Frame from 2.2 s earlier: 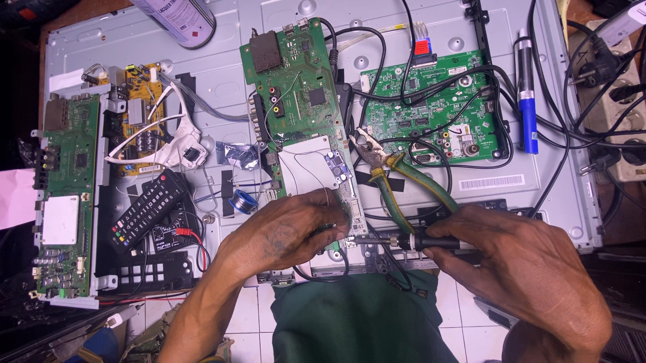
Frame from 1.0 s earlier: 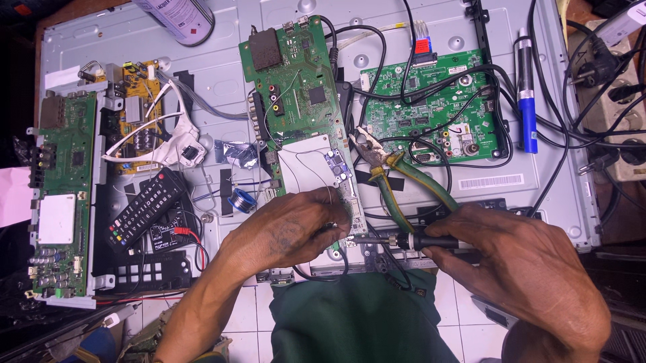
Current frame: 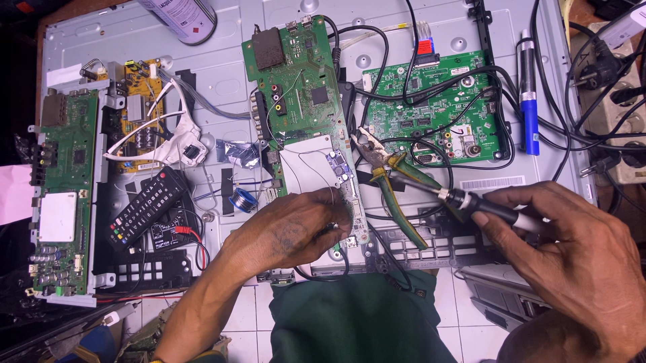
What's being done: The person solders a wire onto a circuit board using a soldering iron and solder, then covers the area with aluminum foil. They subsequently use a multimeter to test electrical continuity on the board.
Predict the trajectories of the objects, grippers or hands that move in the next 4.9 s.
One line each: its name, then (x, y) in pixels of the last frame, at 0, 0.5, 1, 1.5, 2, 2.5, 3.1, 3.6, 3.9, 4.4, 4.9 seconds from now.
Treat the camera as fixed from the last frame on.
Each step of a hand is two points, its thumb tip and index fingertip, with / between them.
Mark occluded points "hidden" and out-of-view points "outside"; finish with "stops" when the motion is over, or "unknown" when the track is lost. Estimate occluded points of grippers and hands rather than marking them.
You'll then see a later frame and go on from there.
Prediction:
black and white soldering iron: (474, 204) (466, 186) (417, 167) (404, 162) (397, 159) (392, 161) (401, 154) (394, 145) (413, 137) (457, 130) (431, 137)
left hand: (338, 230)/(344, 234) (335, 232)/(344, 234) (340, 231)/(344, 233) (340, 230)/(342, 232) (338, 230)/(344, 233) (336, 226)/(343, 217) (235, 184)/(222, 149) (224, 184)/(217, 184) (219, 185)/(212, 173) (251, 188)/(245, 172) (271, 198)/(266, 179)
right hand: (484, 220)/(492, 206) (470, 203)/(481, 190) (429, 186)/(433, 162) (414, 188)/(416, 159) (401, 189)/(404, 157) (396, 189)/(399, 158) (387, 185)/(391, 167) (371, 179)/(388, 169) (398, 170)/(412, 154) (452, 150)/(471, 120) (427, 150)/(449, 122)

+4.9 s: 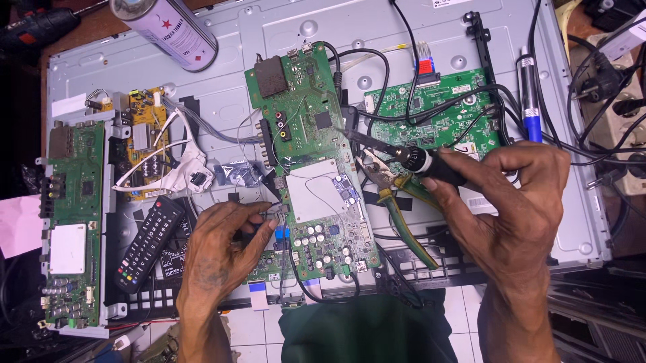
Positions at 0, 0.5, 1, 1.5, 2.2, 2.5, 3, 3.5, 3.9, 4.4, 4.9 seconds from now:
black and white soldering iron: (432, 166) (408, 161) (427, 158) (429, 163) (394, 177) (398, 177) (404, 175) (405, 171) (405, 168) (381, 160) (381, 151)
left hand: (275, 226)/(270, 207) (277, 241)/(274, 224) (270, 248)/(268, 234) (268, 248)/(266, 235) (293, 250)/(291, 234) (298, 254)/(296, 237) (263, 237)/(253, 211) (268, 233)/(257, 208) (229, 212)/(223, 194) (267, 167)/(257, 155) (263, 153)/(256, 153)
right hand: (429, 178)/(449, 152) (406, 174)/(421, 148) (423, 170)/(444, 140) (434, 177)/(459, 159) (405, 187)/(422, 178) (407, 187)/(422, 179) (414, 186)/(426, 173) (415, 183)/(428, 169) (415, 181)/(429, 165) (371, 189)/(402, 156) (343, 204)/(399, 155)

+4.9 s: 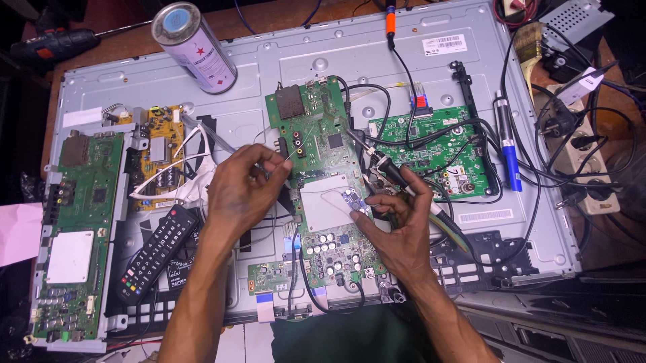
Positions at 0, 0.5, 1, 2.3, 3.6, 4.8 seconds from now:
black and white soldering iron: (391, 169) (403, 170) (454, 167) (412, 179) (598, 109) (441, 105)
small blue circuit module with thin wires: (354, 201) (358, 201) (400, 203) (387, 238) (343, 246) (387, 231)
left hand: (288, 166)/(281, 166) (269, 184)/(271, 170) (326, 213)/(331, 202) (375, 222)/(394, 230) (324, 240)/(340, 240) (370, 222)/(382, 225)
right hand: (356, 216)/(406, 173) (368, 214)/(418, 173) (410, 209)/(472, 179) (444, 272)/(438, 184) (575, 136)/outside (447, 106)/(450, 100)

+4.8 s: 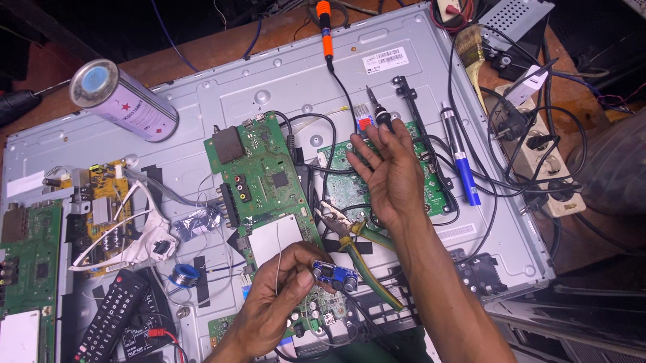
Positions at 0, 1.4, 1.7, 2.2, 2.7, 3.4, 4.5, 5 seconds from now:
black and white soldering iron: (386, 125) (373, 133) stops
small blue circuit module with thin wires: (334, 275) (332, 285) (320, 287) (308, 291) (281, 297) (298, 284) (239, 297) (261, 296)
silvery anti-static foil bag: (197, 224) (197, 224) (197, 224) (197, 224) (193, 221) (186, 264) (230, 262) (247, 260)
left hand: (307, 274)/(326, 271) (301, 290)/(302, 274) (274, 303)/(280, 286) (207, 285)/(190, 266) (218, 251)/(214, 227) (167, 293)/(180, 285) (205, 282)/(192, 267) (219, 282)/(213, 246)
right hand: (383, 131)/(392, 119) (331, 303)/(322, 270) (324, 307)/(315, 271) (311, 304)/(299, 279) (282, 311)/(269, 288) (300, 302)/(297, 272) (243, 313)/(236, 285) (267, 313)/(258, 280)

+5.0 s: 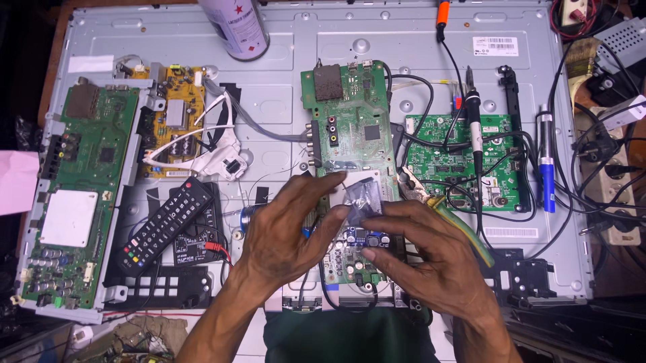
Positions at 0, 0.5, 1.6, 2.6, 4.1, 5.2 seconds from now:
small blue circuit module with thin wires: (365, 238) (396, 264) (409, 253) (417, 237) (422, 228) (437, 239)
silvery anti-static foil bag: (362, 200) (390, 223) (418, 225) (445, 247) (422, 229) (440, 235)
left hand: (343, 211)/(340, 176) (372, 227)/(394, 197) (399, 234)/(412, 209) (405, 233)/(414, 212) (411, 236)/(416, 224) (387, 227)/(382, 188)
right hand: (367, 256)/(367, 222) (397, 281)/(392, 249) (416, 268)/(415, 236) (414, 261)/(426, 211) (426, 233)/(425, 188) (447, 235)/(470, 187)

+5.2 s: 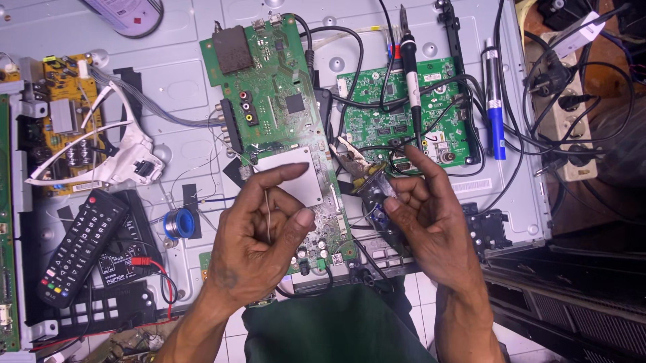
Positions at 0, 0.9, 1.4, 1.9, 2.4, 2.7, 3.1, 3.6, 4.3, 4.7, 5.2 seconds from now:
small blue circuit module with thin wires: (380, 212) (363, 225) (313, 196) (293, 184) (288, 180) (295, 179) stops
silvery anti-static foil bag: (382, 207) (365, 223) (313, 194) (285, 185) (286, 179) (294, 178) stops
left hand: (308, 215)/(301, 170) (349, 235)/(348, 176) (300, 211)/(278, 189) (274, 217)/(248, 177) (223, 215)/(182, 170) (221, 219)/(187, 180) (285, 274)/(275, 250) (304, 322)/(300, 298) (316, 305)/(307, 284) (304, 291)/(299, 268) (294, 279)/(284, 265)
right hand: (388, 206)/(408, 149) (366, 206)/(356, 183) (328, 212)/(319, 183) (294, 184)/(283, 163) (313, 179)/(311, 141) (321, 206)/(326, 170) (337, 305)/(328, 289) (353, 327)/(343, 297) (367, 317)/(374, 309) (345, 316)/(339, 293) (324, 309)/(321, 259)

